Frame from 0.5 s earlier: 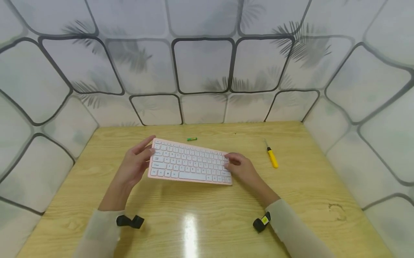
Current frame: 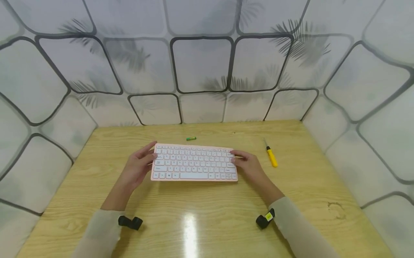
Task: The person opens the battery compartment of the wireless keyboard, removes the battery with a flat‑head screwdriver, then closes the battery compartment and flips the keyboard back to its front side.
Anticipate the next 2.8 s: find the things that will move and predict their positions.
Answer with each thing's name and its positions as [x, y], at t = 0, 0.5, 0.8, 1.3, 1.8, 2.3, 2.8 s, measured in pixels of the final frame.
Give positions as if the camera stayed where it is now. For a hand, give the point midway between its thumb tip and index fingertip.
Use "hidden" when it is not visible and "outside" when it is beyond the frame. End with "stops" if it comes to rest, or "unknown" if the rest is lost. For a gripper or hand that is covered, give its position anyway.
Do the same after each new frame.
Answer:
pink and white wireless keyboard: [194, 163] [202, 167] [206, 167] [208, 167] stops
left hand: [156, 148] [164, 156] [169, 157] [171, 156] stops
right hand: [230, 156] [235, 154] [237, 154] stops

